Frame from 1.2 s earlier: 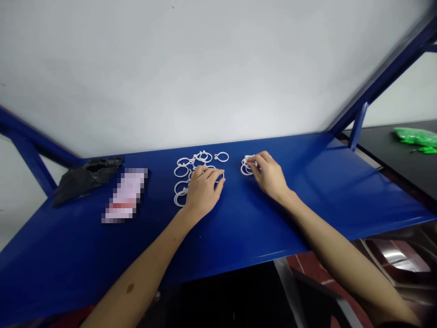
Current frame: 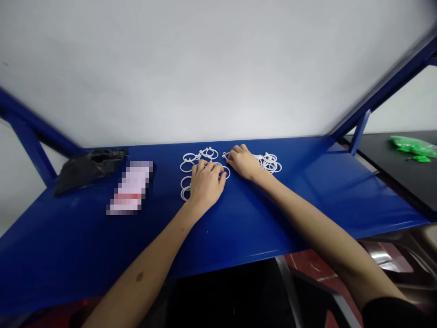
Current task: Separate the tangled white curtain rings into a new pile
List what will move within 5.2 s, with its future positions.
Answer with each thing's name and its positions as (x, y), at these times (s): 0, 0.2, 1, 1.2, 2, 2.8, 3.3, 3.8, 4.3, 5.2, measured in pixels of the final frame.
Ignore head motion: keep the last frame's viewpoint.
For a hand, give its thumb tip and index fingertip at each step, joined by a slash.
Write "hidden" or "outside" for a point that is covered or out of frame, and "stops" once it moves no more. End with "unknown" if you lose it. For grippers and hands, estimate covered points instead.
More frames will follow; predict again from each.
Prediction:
white curtain ring: (229, 157) (231, 161) (236, 181) (239, 178) hidden hidden hidden hidden hidden hidden
white curtain ring: (224, 172) hidden hidden hidden (239, 171) (237, 177) (257, 163) (282, 164) hidden hidden
white curtain ring: hidden hidden hidden hidden hidden hidden hidden (217, 170) (238, 171) (238, 180)
left hand: (225, 173)/(224, 174) (226, 169)/(224, 161) (235, 173)/(233, 176) (235, 174)/(235, 170) (236, 177)/(238, 178) (232, 174)/(233, 170) (226, 172)/(227, 165) (218, 173)/(217, 175) (233, 175)/(237, 178) (233, 176)/(236, 180)
right hand: (228, 159)/(229, 160) (236, 159)/(234, 161) (241, 183)/(239, 185) (243, 178)/(239, 178) (258, 160)/(256, 155) (241, 178)/(240, 177) (258, 160)/(252, 161) (286, 159)/(284, 156) (260, 162)/(257, 155) (242, 178)/(242, 183)

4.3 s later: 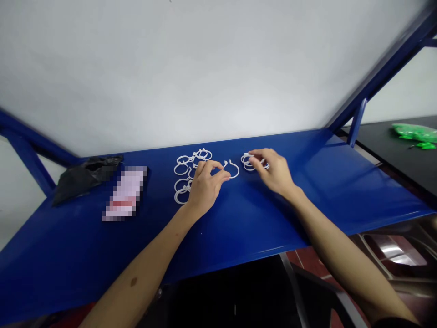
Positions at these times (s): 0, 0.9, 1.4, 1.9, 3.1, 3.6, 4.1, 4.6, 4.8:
white curtain ring: (231, 170) (230, 180) (275, 149) (274, 155) hidden hidden hidden hidden hidden
white curtain ring: hidden hidden hidden hidden (232, 177) (230, 178) (241, 167) (272, 152) (269, 153)
left hand: (226, 174)/(230, 177) (225, 176)/(228, 179) (218, 172)/(214, 157) (213, 173)/(212, 168) (226, 173)/(228, 168) (225, 176)/(228, 175) (224, 174)/(223, 167) (212, 175)/(214, 177) (212, 172)/(215, 175)
right hand: (252, 159)/(250, 153) (233, 177)/(235, 182) (277, 142)/(276, 145) (273, 150)/(273, 152) (235, 173)/(235, 170) (232, 177)/(229, 177) (242, 162)/(236, 164) (277, 146)/(275, 145) (274, 147)/(273, 147)

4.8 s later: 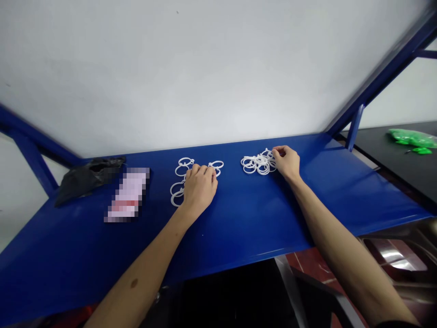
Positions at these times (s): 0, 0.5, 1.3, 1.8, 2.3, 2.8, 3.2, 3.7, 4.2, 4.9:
white curtain ring: (216, 165) (224, 167) (241, 162) (235, 171) (231, 177) (232, 181) (256, 157) (263, 149) (257, 153) (256, 154)
white curtain ring: hidden hidden hidden hidden hidden hidden hidden (215, 178) (216, 179) (227, 174)
left hand: (214, 175)/(217, 177) (220, 177)/(224, 177) (225, 182)/(222, 184) (224, 175)/(222, 168) (224, 173)/(225, 171) (228, 176)/(232, 179) (225, 179)/(224, 173) (220, 182)/(221, 181) (221, 183)/(221, 182) (232, 181)/(232, 184)
right hand: (275, 150)/(273, 150) (258, 155)/(257, 151) (245, 162)/(245, 165) (238, 173)/(236, 162) (235, 175)/(236, 172) (236, 179)/(236, 182) (257, 153)/(253, 155) (268, 148)/(266, 148) (258, 149)/(256, 151) (231, 175)/(231, 178)

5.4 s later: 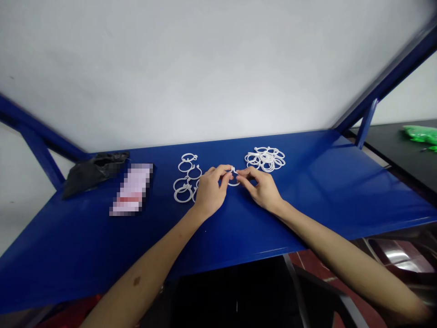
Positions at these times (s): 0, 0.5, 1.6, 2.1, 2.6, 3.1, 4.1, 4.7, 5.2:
white curtain ring: (234, 178) (236, 183) (285, 155) hidden hidden hidden hidden hidden hidden
white curtain ring: (194, 173) (194, 173) hidden (203, 169) (235, 171) (236, 179) (258, 143) (256, 149) hidden
white curtain ring: hidden hidden hidden (208, 185) (208, 185) (208, 185) (208, 185) (208, 185) (223, 174)
white curtain ring: hidden hidden (202, 197) (202, 197) (202, 197) (202, 197) (202, 197) (202, 197) (213, 186)
left hand: (229, 173)/(233, 169) (231, 177)/(236, 176) (211, 171)/(209, 167) (208, 171)/(211, 169) (233, 177)/(231, 182) (230, 176)/(233, 173) (206, 165)/(205, 162) (208, 178)/(207, 172) (217, 168)/(218, 168)
right hand: (237, 177)/(237, 177) (240, 183)/(237, 185) (282, 151)/(279, 152) (285, 152)/(288, 149) (241, 177)/(239, 170) (240, 176)/(235, 170) (257, 138)/(252, 140) (257, 142)/(250, 143) (229, 175)/(228, 167)

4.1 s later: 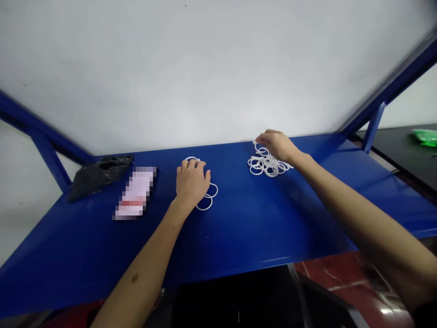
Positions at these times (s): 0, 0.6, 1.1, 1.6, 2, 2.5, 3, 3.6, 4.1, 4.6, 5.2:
white curtain ring: (211, 190) (211, 190) (226, 179) (237, 174) (238, 175) (247, 172) (233, 182) (236, 185) (288, 154) hidden hidden
white curtain ring: (204, 202) (204, 202) (217, 191) (234, 177) (231, 179) (222, 184) hidden hidden (219, 186) (230, 178) (237, 183)
left hand: (209, 169)/(208, 166) (212, 182)/(210, 176) (220, 172)/(221, 172) (236, 185)/(231, 178) (235, 185)/(231, 178) (226, 189)/(228, 177) (229, 175)/(232, 178) (231, 178)/(233, 182) (218, 180)/(219, 178) (222, 175)/(223, 175) (231, 180)/(234, 180)
right hand: (261, 142)/(256, 144) (261, 146)/(254, 147) (233, 180)/(231, 172) (240, 175)/(240, 170) (242, 175)/(240, 170) (250, 167)/(250, 167) (239, 181)/(238, 181) (241, 184)/(235, 186) (295, 151)/(292, 150) (268, 156)/(267, 155) (241, 182)/(239, 185)

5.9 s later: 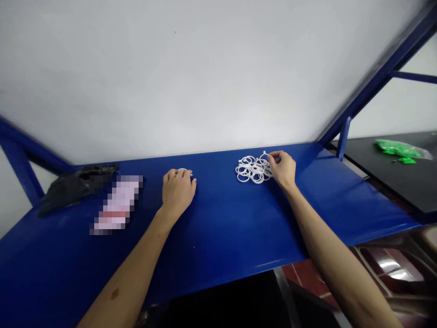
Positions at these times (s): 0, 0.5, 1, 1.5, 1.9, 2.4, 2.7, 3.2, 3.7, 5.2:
white curtain ring: (183, 172) (204, 176) (222, 184) (224, 189) (223, 189) (253, 157) hidden hidden hidden hidden
white curtain ring: (176, 178) (176, 178) (176, 178) (176, 178) (176, 178) (192, 177) (203, 177) (218, 185) (222, 191) (245, 159)
white curtain ring: (170, 198) (170, 198) (170, 198) (170, 198) (170, 198) (170, 198) (170, 198) (170, 198) (170, 198) (190, 179)
white curtain ring: (171, 209) (171, 209) (171, 209) (171, 209) (171, 209) (171, 209) (171, 209) (171, 209) (171, 209) (187, 196)
left hand: (194, 179)/(193, 172) (204, 179)/(204, 182) (219, 181)/(221, 182) (220, 188)/(222, 193) (217, 185)/(221, 190) (199, 183)/(199, 181) (204, 179)/(206, 177) (215, 178)/(216, 178) (218, 184)/(220, 188) (189, 173)/(189, 172)
right hand: (270, 155)/(270, 154) (257, 158)/(257, 156) (228, 184)/(227, 180) (229, 187)/(226, 190) (228, 192)/(222, 195) (253, 153)/(252, 155) (251, 152)/(250, 151) (226, 183)/(223, 180) (227, 189)/(221, 190) (245, 159)/(244, 161)

